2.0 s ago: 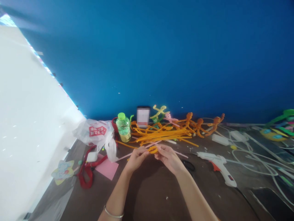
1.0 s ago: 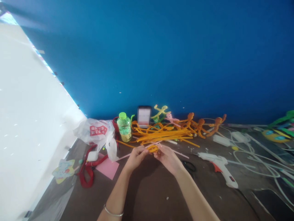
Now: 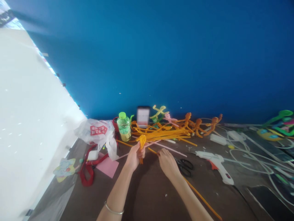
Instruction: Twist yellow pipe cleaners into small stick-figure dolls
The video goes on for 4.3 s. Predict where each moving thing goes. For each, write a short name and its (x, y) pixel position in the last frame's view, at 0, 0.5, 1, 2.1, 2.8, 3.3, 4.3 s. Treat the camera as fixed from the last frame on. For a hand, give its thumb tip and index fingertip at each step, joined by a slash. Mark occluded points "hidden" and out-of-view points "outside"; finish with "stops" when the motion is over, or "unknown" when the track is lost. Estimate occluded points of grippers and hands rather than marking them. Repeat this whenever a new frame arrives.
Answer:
looped yellow pipe cleaner bundle (doll body): (142, 145) (144, 145) (147, 142) (146, 146) (148, 152) (147, 150) (145, 143)
single yellow pipe cleaner: (189, 184) (178, 167) (175, 163) (173, 161) (173, 156) (171, 151) (173, 159)
left hand: (141, 142)/(147, 145) (142, 143)/(145, 146) (145, 146)/(146, 153) (142, 143)/(147, 146) (145, 147)/(145, 153) (146, 148)/(146, 153) (144, 144)/(145, 149)
right hand: (160, 154)/(158, 156) (156, 153)/(150, 149) (150, 147)/(148, 146) (149, 150)/(146, 149) (153, 151)/(148, 146) (149, 148)/(146, 149) (147, 144)/(145, 145)

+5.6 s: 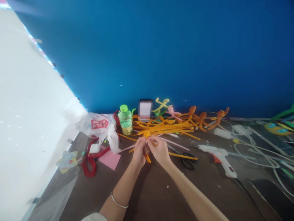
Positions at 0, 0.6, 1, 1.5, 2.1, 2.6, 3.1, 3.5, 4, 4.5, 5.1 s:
looped yellow pipe cleaner bundle (doll body): (147, 136) (146, 137) (148, 138) (149, 137) (148, 137) (150, 140) (146, 136) (149, 137) (151, 140) (161, 149) (151, 138)
single yellow pipe cleaner: (173, 154) (170, 157) (168, 174) (167, 145) (175, 139) (181, 125) (172, 152) (170, 157) (162, 142) (172, 143) (184, 144)
left hand: (145, 137)/(144, 144) (144, 138)/(143, 142) (146, 138)/(144, 143) (147, 138)/(145, 142) (146, 137)/(144, 143) (150, 143)/(144, 149) (145, 136)/(146, 143) (146, 137)/(147, 144) (147, 140)/(148, 147) (157, 149)/(158, 155) (149, 140)/(151, 145)
right hand: (149, 140)/(147, 139) (147, 140)/(148, 143) (147, 142)/(150, 144) (148, 140)/(147, 140) (150, 142)/(149, 142) (150, 148)/(151, 152) (151, 138)/(152, 145) (149, 141)/(150, 143) (154, 143)/(150, 144) unknown

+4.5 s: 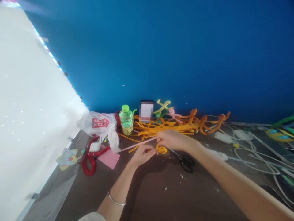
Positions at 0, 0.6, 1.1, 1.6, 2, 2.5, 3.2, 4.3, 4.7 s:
looped yellow pipe cleaner bundle (doll body): (160, 150) (151, 139) (148, 137) (157, 148) (158, 149) (152, 140) (154, 147) (151, 139) (148, 140)
single yellow pipe cleaner: (172, 145) (184, 146) (183, 153) (167, 145) (187, 132) (182, 157) (163, 145) (161, 143) (155, 145)
left hand: (156, 150)/(158, 156) (149, 140)/(151, 145) (146, 139)/(147, 145) (152, 148)/(148, 152) (154, 147)/(153, 153) (149, 140)/(149, 145) (150, 147)/(147, 152) (148, 140)/(149, 145) (145, 141)/(144, 147)

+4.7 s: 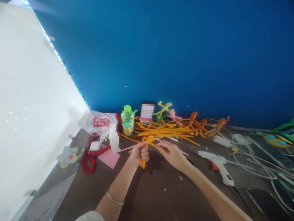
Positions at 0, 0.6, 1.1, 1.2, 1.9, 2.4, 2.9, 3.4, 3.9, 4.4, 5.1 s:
looped yellow pipe cleaner bundle (doll body): (149, 141) (160, 155) (159, 149) (158, 148) (149, 137) (147, 137) (152, 147) (165, 149) (163, 137) (156, 134) (160, 129)
single yellow pipe cleaner: (156, 146) (161, 149) (163, 145) (162, 144) (154, 140) (154, 139) (160, 142) (167, 143) (170, 134) (169, 135) (167, 137)
left hand: (146, 142)/(145, 148) (156, 153)/(153, 157) (155, 149)/(153, 154) (154, 147)/(153, 153) (147, 139)/(147, 144) (144, 139)/(145, 144) (147, 146)/(146, 152) (160, 148)/(155, 153) (159, 138)/(156, 142) (153, 133)/(151, 139) (157, 128)/(156, 134)
right hand: (158, 146)/(155, 147) (163, 146)/(164, 148) (163, 145)/(162, 146) (163, 144)/(161, 145) (159, 144)/(153, 140) (158, 142)/(154, 141) (160, 141)/(158, 144) (172, 139)/(171, 143) (175, 133)/(171, 137) (198, 161)/(191, 140) (241, 132)/(208, 113)

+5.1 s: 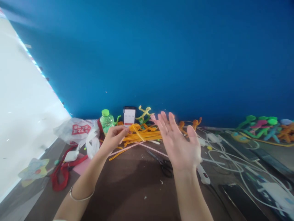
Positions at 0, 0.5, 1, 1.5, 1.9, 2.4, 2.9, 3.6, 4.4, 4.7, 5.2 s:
looped yellow pipe cleaner bundle (doll body): (133, 128) (135, 129) (134, 128) (139, 130) (141, 132) (143, 140) (144, 143) (139, 134) (136, 126) (136, 127) (137, 129)
single yellow pipe cleaner: (140, 136) (141, 134) (141, 143) (150, 135) (138, 127) (139, 120) (145, 123) (152, 128) (152, 132) (152, 132) (144, 130)
left hand: (129, 128)/(131, 134) (131, 129)/(132, 135) (130, 128)/(129, 133) (134, 130)/(134, 135) (136, 133)/(135, 140) (138, 143)/(138, 148) (141, 146)/(141, 148) (135, 136)/(134, 139) (132, 127)/(134, 133) (133, 128)/(134, 134) (134, 133)/(136, 139)
right hand: (191, 124)/(169, 110) (140, 132)/(140, 131) (136, 132)/(136, 134) (142, 132)/(142, 133) (141, 135)/(140, 132) (141, 132)/(142, 129) (143, 132)/(144, 130) (145, 129)/(145, 130) (144, 130)/(144, 130) (145, 130)/(145, 130) (145, 129)/(145, 133)

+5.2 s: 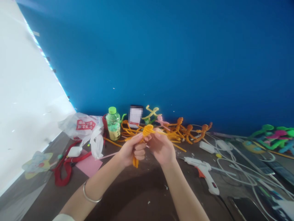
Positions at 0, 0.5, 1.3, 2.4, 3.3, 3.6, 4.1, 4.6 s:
looped yellow pipe cleaner bundle (doll body): (147, 131) (147, 137) (144, 142) (146, 131) (142, 126) (144, 131) (142, 138) (139, 148)
single yellow pipe cleaner: (155, 133) (153, 130) (150, 133) (153, 130) (150, 128) (150, 132) (148, 137) (143, 148)
left hand: (142, 135)/(144, 142) (140, 137)/(142, 144) (140, 144)/(142, 147) (139, 137)/(139, 136) (137, 132)/(139, 133) (137, 132)/(132, 144) (136, 138)/(137, 145) (135, 145)/(133, 154)
right hand: (156, 132)/(155, 136) (152, 133)/(149, 136) (147, 137)/(147, 138) (156, 132)/(156, 131) (153, 133)/(152, 132) (152, 136)/(152, 135) (152, 140)/(151, 140) (147, 146)/(147, 147)

